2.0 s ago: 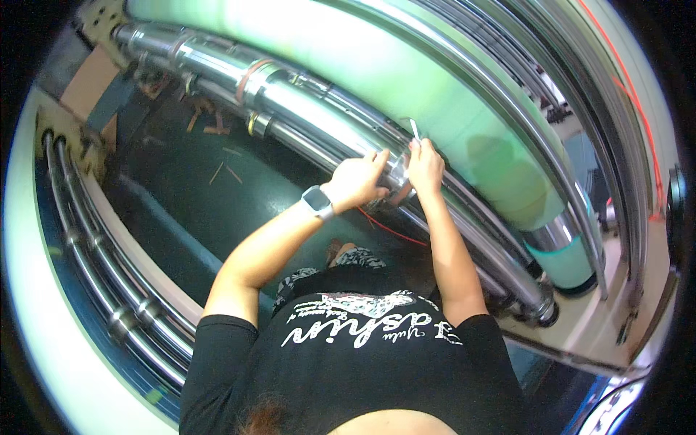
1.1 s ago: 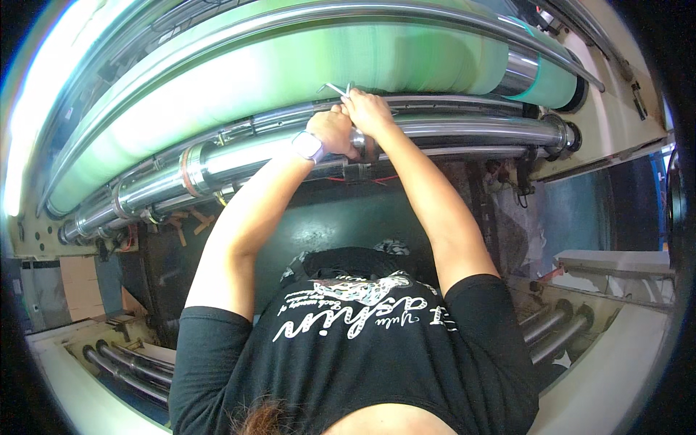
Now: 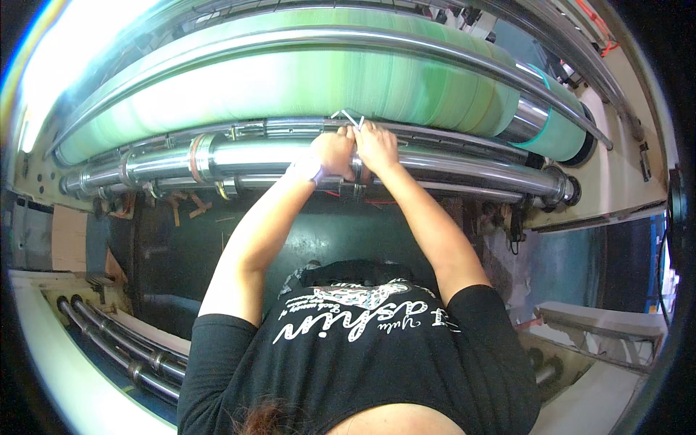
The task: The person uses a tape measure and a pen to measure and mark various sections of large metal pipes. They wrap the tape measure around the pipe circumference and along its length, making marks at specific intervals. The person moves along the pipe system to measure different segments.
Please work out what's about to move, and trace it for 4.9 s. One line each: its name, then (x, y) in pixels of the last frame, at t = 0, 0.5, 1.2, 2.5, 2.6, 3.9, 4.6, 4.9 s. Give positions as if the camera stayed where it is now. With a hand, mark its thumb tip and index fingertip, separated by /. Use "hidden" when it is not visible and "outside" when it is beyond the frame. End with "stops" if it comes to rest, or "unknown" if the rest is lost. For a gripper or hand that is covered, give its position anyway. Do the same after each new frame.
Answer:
metal hex key and pen-like tool: (356, 122) (381, 140) (399, 161) (380, 185) (378, 184) (383, 188) (373, 188) (231, 213)
left hand: (347, 177)/(347, 130) (347, 179)/(350, 126) (354, 187)/(359, 126) (355, 185)/(359, 131) (353, 184)/(357, 131) (282, 253)/(279, 243) (255, 247)/(249, 241) (213, 231)/(212, 230)
right hand: (355, 128)/(365, 130) (380, 145)/(382, 144) (379, 178)/(382, 177) (377, 186)/(387, 185) (376, 185)/(386, 185) (377, 187)/(391, 188) (365, 187)/(375, 190) (232, 215)/(233, 215)

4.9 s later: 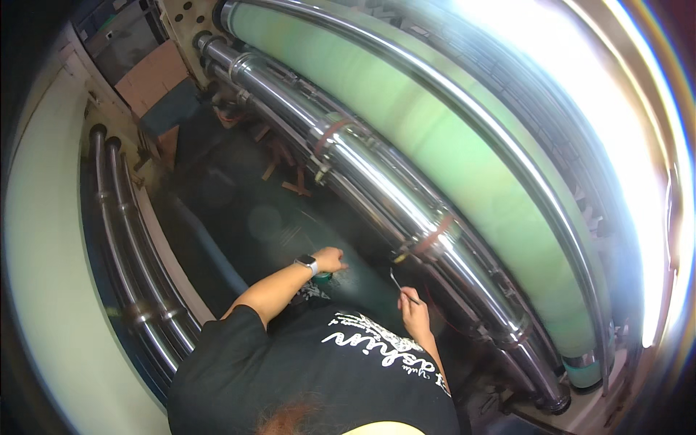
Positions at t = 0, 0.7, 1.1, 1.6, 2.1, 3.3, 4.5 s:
green tape measure: (323, 276) (318, 188) (299, 180) (306, 174) (304, 176) (326, 202) (314, 215)
metal hex key and pen-like tool: (403, 291) (344, 202) (341, 209) (311, 211) (318, 209) hidden (333, 211)
left hand: (345, 265)/(339, 259) (319, 162)/(328, 167) (312, 156)/(322, 164) (325, 162)/(327, 172) (324, 165)/(327, 171) (330, 176)/(341, 181) (324, 192)/(326, 196)
right hand: (404, 296)/(401, 293) (342, 204)/(342, 209) (342, 208)/(337, 213) (315, 207)/(308, 210) (322, 205)/(314, 209) (409, 217)/(413, 219) (329, 208)/(331, 212)

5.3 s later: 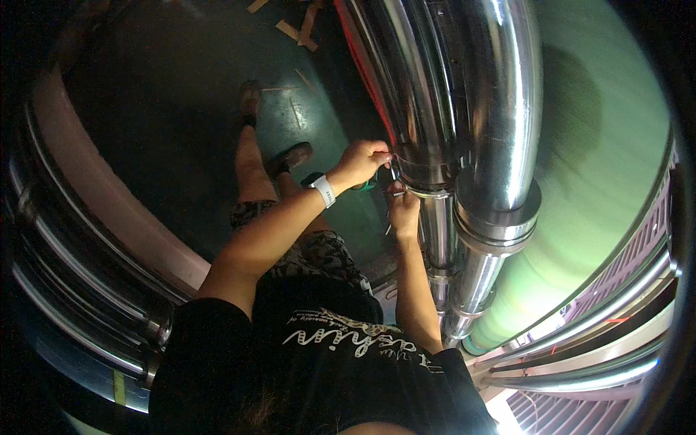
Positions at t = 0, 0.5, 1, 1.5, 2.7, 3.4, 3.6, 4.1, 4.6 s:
green tape measure: (365, 184) (351, 186) (275, 188) (286, 185) (379, 199) (385, 235) (383, 224) (407, 217) (405, 203)
metal hex key and pen-like tool: (396, 189) (382, 221) (369, 143) (368, 158) (420, 238) (421, 219) (415, 220) (414, 239) (411, 226)
small steel shaft collar: (426, 175) (426, 175) (426, 175) (426, 175) (421, 180) (420, 132) stops
left hand: (390, 156)/(386, 162) (382, 152)/(384, 161) (285, 150)/(292, 157) (306, 141)/(311, 143) (388, 143)/(399, 175) (426, 209)/(430, 203) (420, 204)/(414, 202) (442, 169)/(443, 203) (433, 156)/(441, 171)
right hand: (395, 185)/(390, 186) (392, 181)/(376, 183) (375, 143)/(368, 143) (370, 150)/(362, 157) (421, 230)/(415, 228) (421, 205)/(415, 210) (412, 217)/(406, 223) (429, 205)/(430, 202) (431, 193)/(428, 192)

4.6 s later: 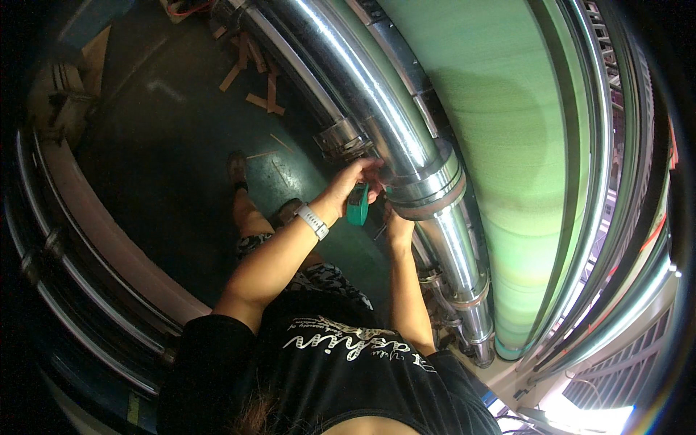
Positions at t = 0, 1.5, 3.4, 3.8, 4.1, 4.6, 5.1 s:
green tape measure: (358, 206) (348, 214) (299, 172) (310, 192) (306, 237) (277, 177) (309, 150)
metal hex key and pen-like tool: (382, 232) hidden (361, 208) (366, 228) (351, 238) (392, 298) (409, 280)
small steel shaft collar: (343, 139) (343, 139) (344, 160) (357, 182) stops
left hand: (368, 159)/(380, 170) (371, 169)/(379, 189) (336, 147)/(338, 139) (351, 170)/(350, 167) (363, 222)/(360, 206) (311, 189)/(306, 186) (344, 149)/(339, 142)
right hand: (391, 198)/(388, 198) (384, 192)/(383, 189) (355, 202)/(353, 204) (356, 226)/(352, 224) (335, 237)/(331, 233) (407, 292)/(401, 293) (428, 276)/(427, 279)

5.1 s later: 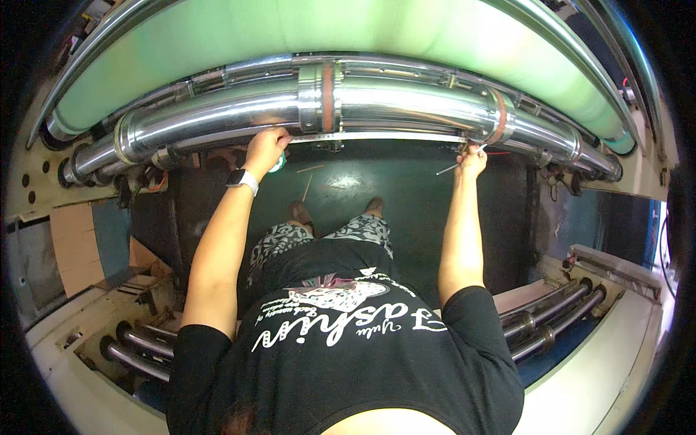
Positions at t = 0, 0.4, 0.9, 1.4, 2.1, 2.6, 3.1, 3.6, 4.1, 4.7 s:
metal hex key and pen-like tool: (462, 161) (417, 177) (326, 177) (308, 173) (311, 177) (309, 174) (310, 173) stops
right hand: (472, 142)/(474, 145) (436, 157)/(420, 160) (345, 146)/(328, 147) (340, 145)/(318, 144) (347, 147)/(321, 146) stops

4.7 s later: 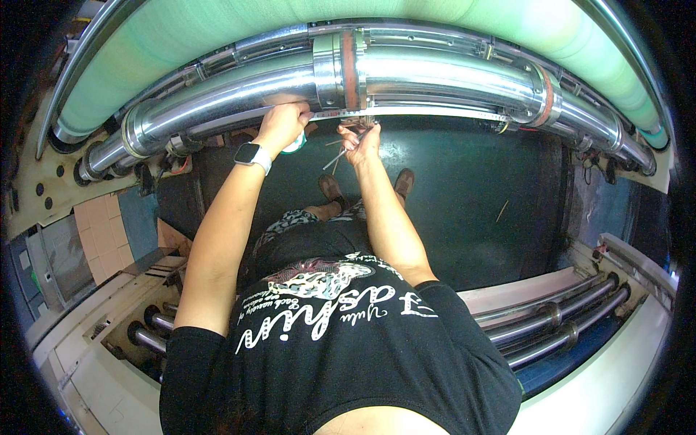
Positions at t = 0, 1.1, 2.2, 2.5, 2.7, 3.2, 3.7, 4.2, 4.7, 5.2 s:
metal hex key and pen-like tool: (341, 154) (401, 161) (364, 152) (355, 148) (354, 149) (353, 148) (430, 138) (508, 141) (504, 144) (503, 144)
left hand: (308, 115)/(306, 114) (311, 114)/(308, 113) (307, 113)/(304, 112) (308, 114)/(303, 111) (307, 114)/(304, 111) (308, 114)/(305, 111) (307, 113)/(303, 112) (305, 114)/(301, 114) (355, 120)/(348, 117) (361, 130)/(353, 129)
right hand: (372, 122)/(349, 123) (398, 144)/(394, 149) (379, 117)/(361, 120) (374, 112)/(345, 120) (378, 109)/(350, 123) (371, 113)/(350, 122) (429, 132)/(420, 144) (515, 120)/(517, 126) stops

